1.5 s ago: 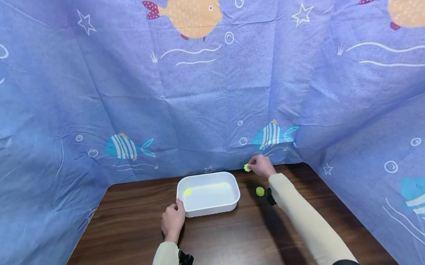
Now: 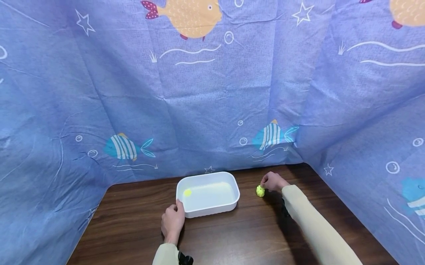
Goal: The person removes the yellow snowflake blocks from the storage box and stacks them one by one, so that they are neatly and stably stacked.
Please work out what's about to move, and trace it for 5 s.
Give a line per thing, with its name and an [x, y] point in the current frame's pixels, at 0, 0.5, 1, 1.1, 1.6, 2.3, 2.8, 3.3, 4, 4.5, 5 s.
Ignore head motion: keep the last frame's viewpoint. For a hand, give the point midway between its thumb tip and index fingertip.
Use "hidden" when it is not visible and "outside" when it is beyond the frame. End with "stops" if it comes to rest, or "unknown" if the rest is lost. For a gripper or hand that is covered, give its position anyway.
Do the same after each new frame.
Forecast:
yellow snowflake block: [187, 193] [187, 193] [187, 193] [187, 193] [187, 193] [187, 193] [187, 193] [197, 193] [208, 194] [207, 198] [238, 172]
right hand: [264, 189] [264, 189] [263, 191] [263, 191] [263, 190] [241, 170] [202, 189] [199, 203] [209, 198] [211, 198] [239, 171]

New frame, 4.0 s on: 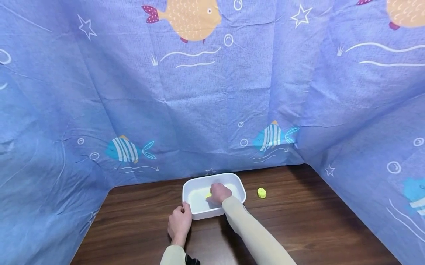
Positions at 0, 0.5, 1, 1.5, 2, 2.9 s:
yellow snowflake block: [209, 196] [208, 199] [238, 173] [259, 183] [261, 189] hidden
right hand: [210, 200] [212, 200] [240, 172] [262, 182] [264, 188] unknown

